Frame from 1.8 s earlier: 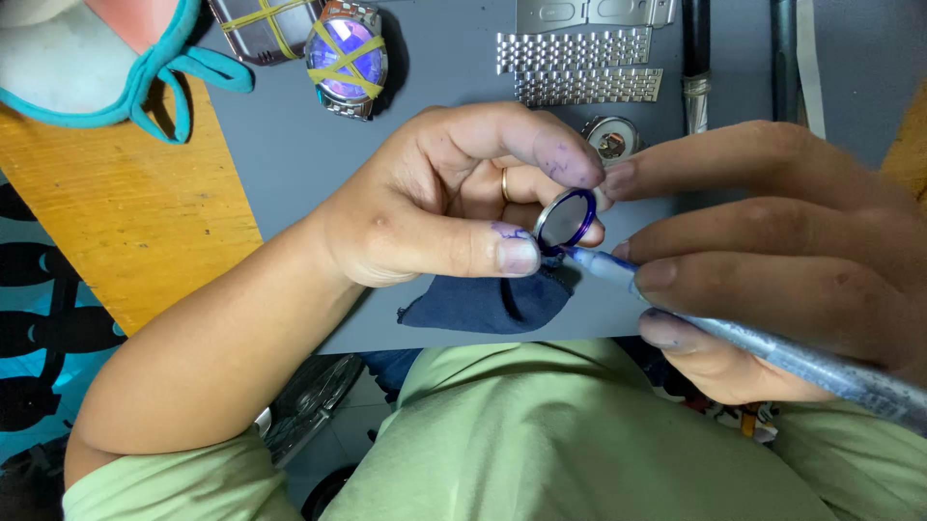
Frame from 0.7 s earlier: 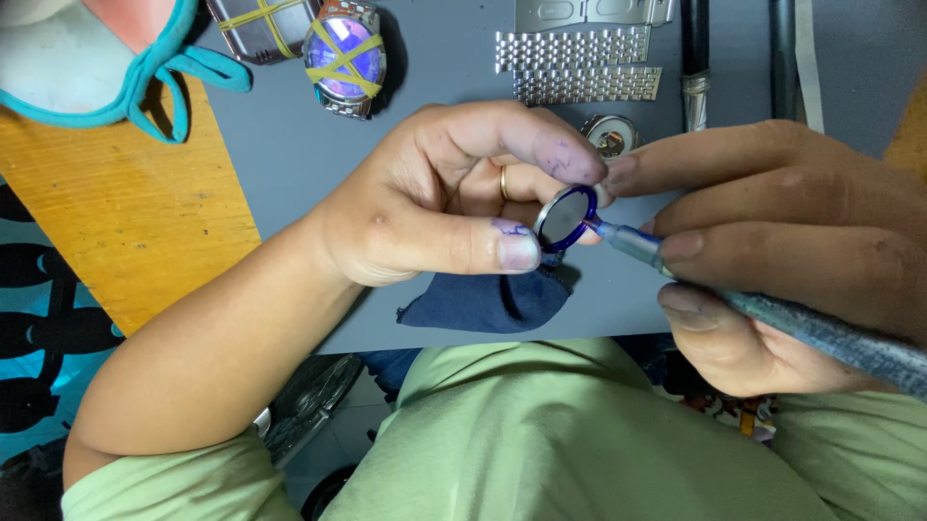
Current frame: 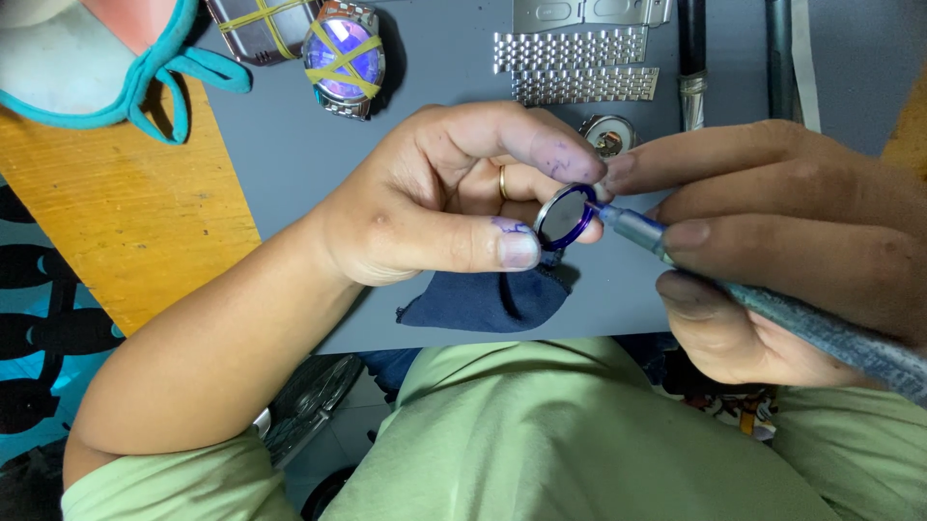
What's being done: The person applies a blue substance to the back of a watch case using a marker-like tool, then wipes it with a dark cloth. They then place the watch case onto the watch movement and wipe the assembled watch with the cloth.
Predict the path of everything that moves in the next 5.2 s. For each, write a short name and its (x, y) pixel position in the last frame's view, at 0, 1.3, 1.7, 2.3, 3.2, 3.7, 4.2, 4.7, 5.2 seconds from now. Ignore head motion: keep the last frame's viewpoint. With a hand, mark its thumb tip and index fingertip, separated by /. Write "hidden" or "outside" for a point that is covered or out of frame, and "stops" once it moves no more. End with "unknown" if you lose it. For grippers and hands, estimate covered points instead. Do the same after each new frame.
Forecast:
blue and silver marker pen: (775, 307) (765, 313) (766, 314) (755, 328) (743, 345) (740, 348) (739, 349) (738, 347) (742, 336)
left hand: (521, 259)/(571, 174) (522, 261)/(569, 177) (525, 260)/(571, 179) (522, 256)/(569, 177) (521, 262)/(567, 185) (522, 264)/(562, 192) stops
right hand: (644, 264)/(706, 251) (636, 267)/(693, 251) (633, 277)/(688, 255) (629, 301)/(676, 265) (627, 338)/(648, 285) (638, 346)/(643, 303) (622, 314)/(650, 293) (623, 335)/(653, 299) (628, 316)/(663, 285)

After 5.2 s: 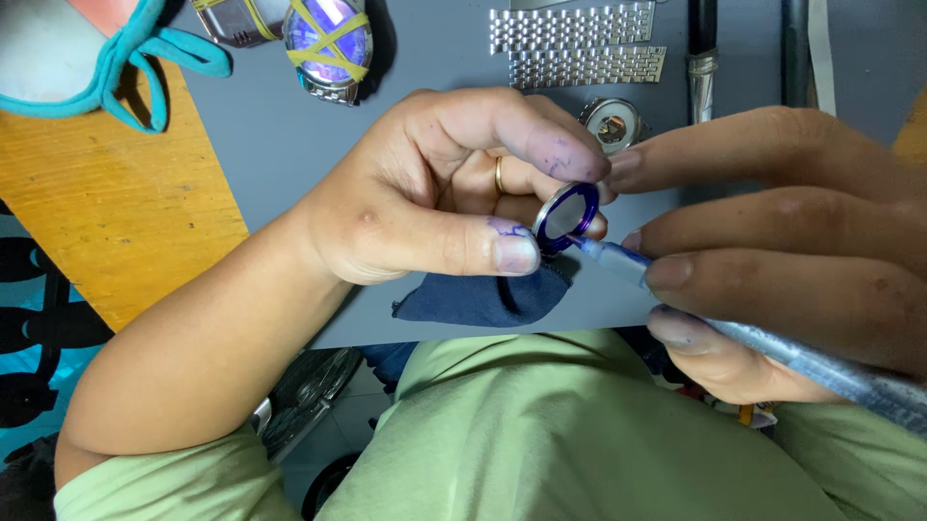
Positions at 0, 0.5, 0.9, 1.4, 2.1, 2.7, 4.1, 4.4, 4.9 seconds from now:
blue and silver marker pen: (765, 343) (775, 327) (777, 317) (780, 317) (781, 323) (766, 340) (769, 349) (774, 343) (780, 331)
right hand: (638, 317)/(680, 287) (649, 297)/(697, 275) (651, 274)/(697, 261) (651, 268)/(701, 257) (649, 294)/(702, 263) (640, 313)/(684, 280) (646, 330)/(676, 294) (644, 315)/(682, 286) (660, 292)/(691, 272)

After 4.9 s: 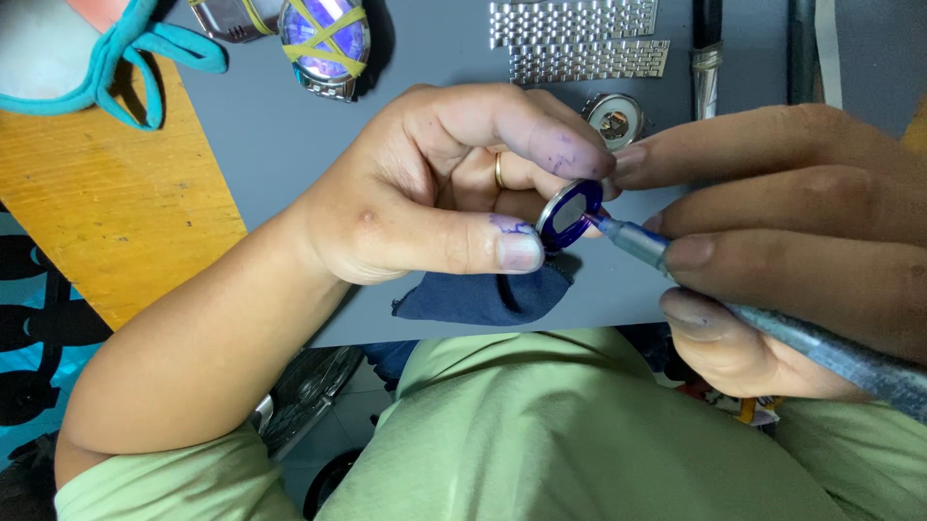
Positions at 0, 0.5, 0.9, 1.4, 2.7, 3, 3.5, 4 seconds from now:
blue and silver marker pen: (778, 326) (781, 319) (774, 326) (755, 344) (770, 327) (761, 342) (768, 333) (765, 327)
right hand: (658, 288)/(689, 267) (654, 262)/(680, 265) (644, 285)/(690, 265) (641, 326)/(673, 294) (648, 293)/(685, 270) (655, 318)/(682, 286) (649, 307)/(683, 276) (657, 302)/(689, 283)

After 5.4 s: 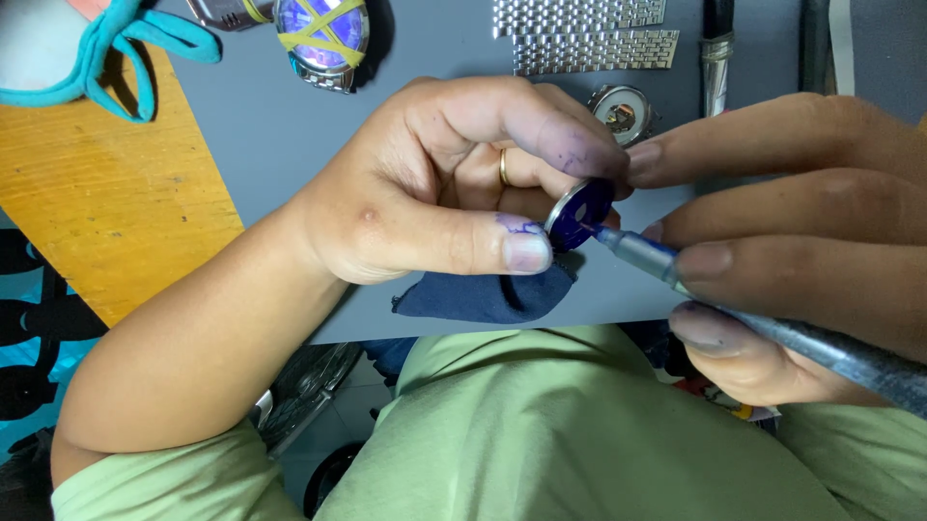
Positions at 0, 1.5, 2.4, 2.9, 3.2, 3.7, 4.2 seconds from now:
round metal watch case back: (579, 214) (579, 212) (572, 236) (577, 236) (577, 230) stops
blue and silver marker pen: (782, 331) (772, 338) (813, 338) (821, 358) (818, 367) (812, 355) (815, 340)
left hand: (529, 257)/(572, 182) (527, 252)/(571, 181) (514, 274)/(575, 199) (519, 275)/(582, 193) (515, 268)/(584, 186) stops
right hand: (665, 314)/(698, 283) (664, 334)/(692, 292) (680, 311)/(712, 286) (667, 326)/(688, 294) (657, 344)/(701, 302) (661, 335)/(713, 290) (661, 311)/(725, 277)

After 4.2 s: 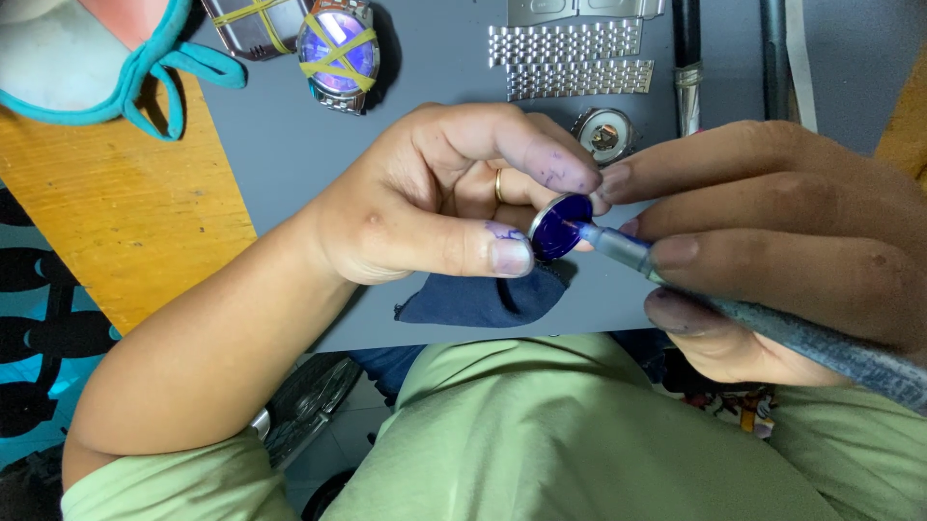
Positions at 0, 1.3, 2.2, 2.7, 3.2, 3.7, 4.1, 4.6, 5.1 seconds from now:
round metal watch case back: (561, 226) (555, 227) (555, 223) (552, 222) (555, 222) (552, 222) (552, 222) (551, 224) (543, 243)
blue and silver marker pen: (768, 320) (751, 321) (742, 317) (732, 321) (739, 319) (742, 321) (730, 337) (733, 337) (727, 366)
left hand: (512, 264)/(564, 187) (507, 251)/(566, 184) (509, 246)/(565, 183) (507, 247)/(558, 186) (510, 248)/(561, 185) (510, 250)/(560, 187) (508, 251)/(559, 187) (502, 252)/(559, 190) (490, 266)/(553, 202)
right hand: (640, 305)/(688, 266) (623, 312)/(674, 267) (627, 315)/(672, 264) (619, 322)/(654, 271) (627, 314)/(661, 271) (628, 321)/(670, 274) (634, 345)/(646, 302) (635, 345)/(659, 297) (626, 369)/(648, 328)

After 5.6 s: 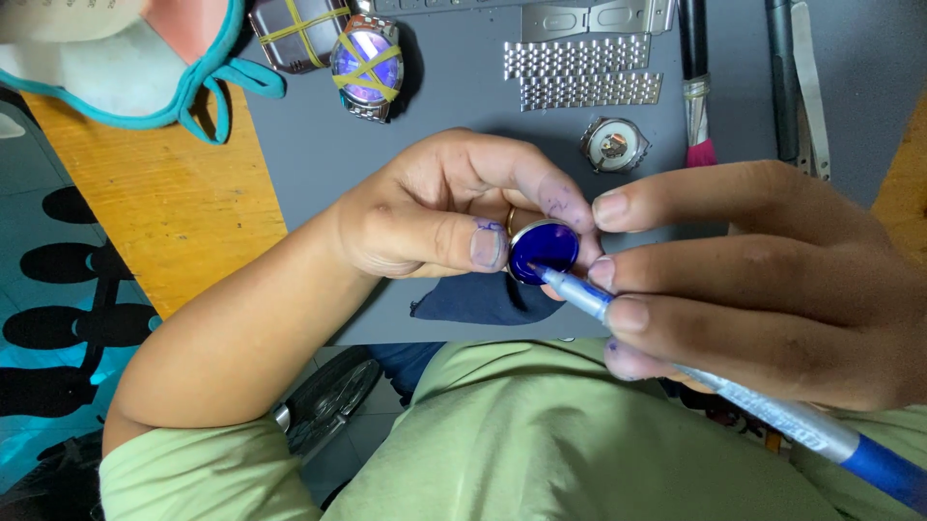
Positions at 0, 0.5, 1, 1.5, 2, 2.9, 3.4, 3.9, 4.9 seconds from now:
blue and silver marker pen: (731, 388) (729, 386) (726, 373) (720, 380) (723, 375) (730, 367) (717, 369) stops
left hand: (491, 254)/(567, 219) (500, 254)/(570, 219) (499, 251)/(575, 219) (500, 255)/(578, 226) (506, 255)/(579, 231) stops
right hand: (620, 362)/(624, 332) (606, 354)/(616, 316) (615, 368)/(626, 320) (605, 360)/(612, 324) (619, 370)/(629, 332) (630, 378)/(641, 331) (612, 365)/(628, 330) stops

